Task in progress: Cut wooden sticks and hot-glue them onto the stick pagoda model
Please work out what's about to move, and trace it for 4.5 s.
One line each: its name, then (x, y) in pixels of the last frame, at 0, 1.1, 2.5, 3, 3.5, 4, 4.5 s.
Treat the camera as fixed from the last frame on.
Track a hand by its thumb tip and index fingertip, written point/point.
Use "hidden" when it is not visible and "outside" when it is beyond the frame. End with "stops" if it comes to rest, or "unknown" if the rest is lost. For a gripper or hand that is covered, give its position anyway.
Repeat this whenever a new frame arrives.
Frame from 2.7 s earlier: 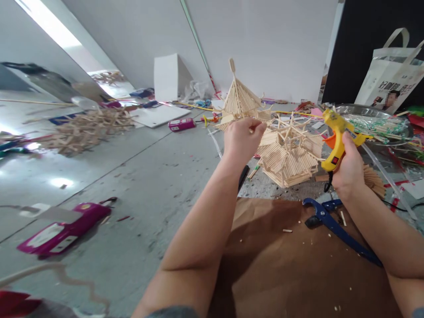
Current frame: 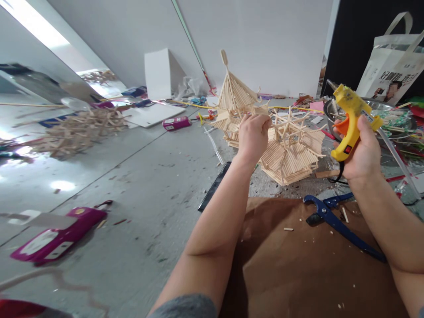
yellow hot glue gun: (351, 115) (350, 116) (351, 112) (342, 119) (336, 125) (336, 127) (344, 122)
left hand: (266, 123)/(272, 129) (268, 121)/(271, 127) (293, 232)/(289, 230) (282, 218)/(283, 219) (283, 199)/(285, 202) (275, 195)/(278, 197) (256, 182)/(259, 186)
right hand: (365, 113)/(348, 116) (365, 114)/(346, 117) (366, 112)/(345, 115) (355, 116)/(339, 120) (347, 120)/(331, 127) (348, 125)/(332, 129) unknown

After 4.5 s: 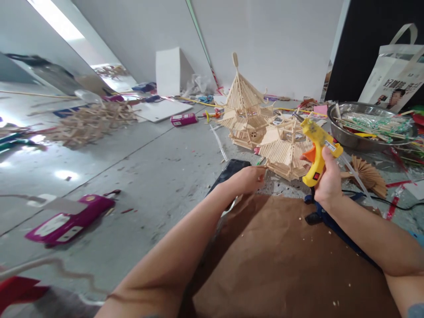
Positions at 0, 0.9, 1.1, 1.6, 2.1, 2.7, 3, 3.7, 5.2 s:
yellow hot glue gun: (347, 126) (369, 112) (357, 117) (336, 131) (334, 133) (330, 136) (330, 136) (330, 136) (339, 130)
short wooden stick piece: hidden (287, 128) (295, 117) (279, 122) (282, 125) (283, 127) (282, 127) (282, 127) (280, 118)
left hand: (259, 180)/(261, 184) (280, 138)/(288, 136) (289, 117)/(289, 115) (277, 120)/(277, 126) (280, 121)/(280, 135) (278, 121)/(279, 137) (279, 119)/(279, 137) (279, 117)/(279, 136) (274, 119)/(276, 125)

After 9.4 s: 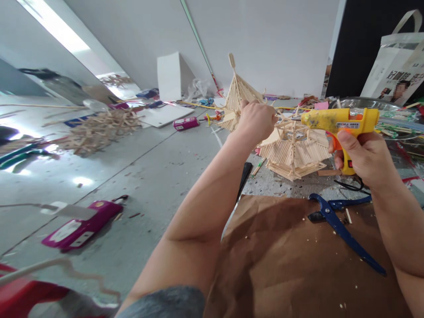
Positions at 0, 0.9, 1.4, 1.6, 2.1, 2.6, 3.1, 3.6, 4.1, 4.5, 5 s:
yellow hot glue gun: (341, 127) (340, 128) (339, 127) (339, 128) (339, 127) (339, 127) (339, 127) (339, 127) (339, 128) (339, 127) (351, 121)
left hand: (273, 119)/(270, 125) (274, 117)/(271, 126) (268, 121)/(270, 122) (272, 122)/(275, 122) (273, 121)/(276, 122) (274, 122)/(275, 123) (273, 123)/(274, 124) (272, 126)/(275, 125) (270, 126)/(274, 127) (273, 121)/(274, 124) (256, 113)/(259, 111)
right hand: (337, 132)/(335, 142) (337, 131)/(336, 143) (336, 132)/(334, 143) (336, 132)/(334, 143) (336, 133)/(333, 143) (335, 132)/(333, 142) (336, 132)/(332, 142) (336, 132)/(332, 142) (335, 132)/(331, 141) (335, 132)/(332, 142) (350, 122)/(341, 131)

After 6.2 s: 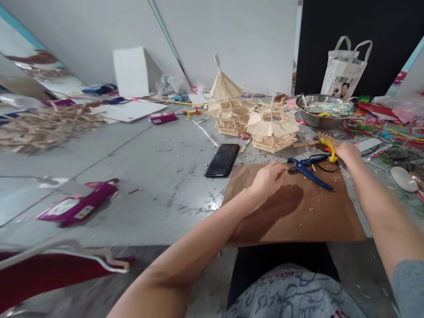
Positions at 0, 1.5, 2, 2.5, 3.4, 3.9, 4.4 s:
tall stick pagoda with pointed roof: (227, 103) (227, 103) (225, 103) (224, 102) (217, 102) (209, 99) (213, 103)
left hand: (285, 171)/(289, 172) (246, 139)/(247, 134) unknown

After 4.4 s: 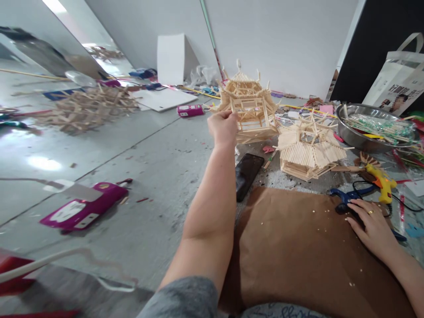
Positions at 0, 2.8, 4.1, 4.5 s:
tall stick pagoda with pointed roof: (246, 106) (253, 108) (256, 112) (256, 112)
left hand: (234, 115)/(238, 115) (256, 135)/(257, 136) (272, 165)/(273, 161) (272, 156)/(275, 149)
right hand: (349, 219)/(348, 207) (350, 216)/(345, 205) (359, 207)/(353, 202) (357, 207)/(351, 203)

